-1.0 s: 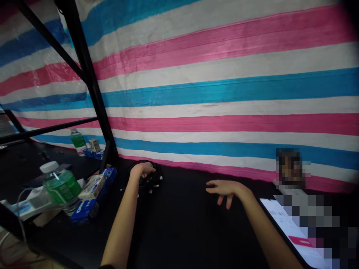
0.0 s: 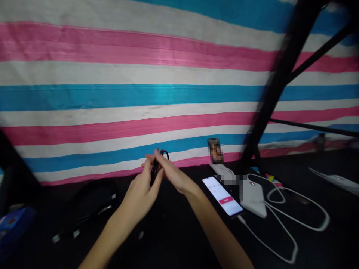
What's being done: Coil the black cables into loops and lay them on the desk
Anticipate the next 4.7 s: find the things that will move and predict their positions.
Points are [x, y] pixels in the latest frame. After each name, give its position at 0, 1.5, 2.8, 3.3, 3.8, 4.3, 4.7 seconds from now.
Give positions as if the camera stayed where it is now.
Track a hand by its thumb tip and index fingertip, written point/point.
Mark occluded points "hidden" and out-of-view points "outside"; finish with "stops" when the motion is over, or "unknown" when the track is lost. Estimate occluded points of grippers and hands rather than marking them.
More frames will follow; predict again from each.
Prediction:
black cable: [157, 164] [170, 154] [128, 156] [161, 143] [151, 146] [150, 178] [150, 180]
left hand: [163, 171]/[159, 162] outside/[9, 164] [108, 150]/[97, 170] [139, 153]/[141, 157] [137, 158]/[141, 168] [134, 155]/[130, 159] [141, 169]/[132, 149]
right hand: [153, 152]/[140, 157] [255, 122]/[238, 128] [157, 152]/[149, 163] [189, 151]/[201, 177] [172, 147]/[181, 168] [155, 161]/[157, 145] [159, 155]/[154, 158]

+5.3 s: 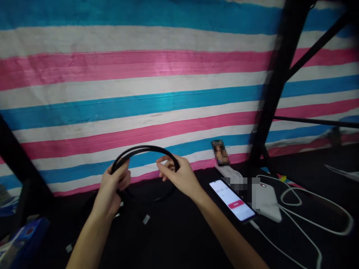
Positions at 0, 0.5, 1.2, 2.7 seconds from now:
black cable: [145, 172] [142, 164] [164, 195] [164, 196]
left hand: [133, 160]/[123, 169] [133, 165]/[125, 178] [162, 199]/[148, 210] [121, 172]/[115, 182]
right hand: [157, 164]/[157, 163] [161, 170]/[162, 163] [175, 189]/[176, 187] [175, 199]/[173, 188]

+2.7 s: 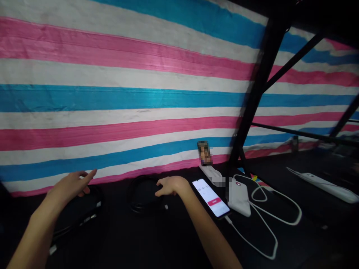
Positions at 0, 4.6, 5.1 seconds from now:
black cable: [79, 209] hidden [88, 186]
right hand: [157, 198]/[157, 187] [152, 202]/[153, 187] [126, 194]/[130, 172]

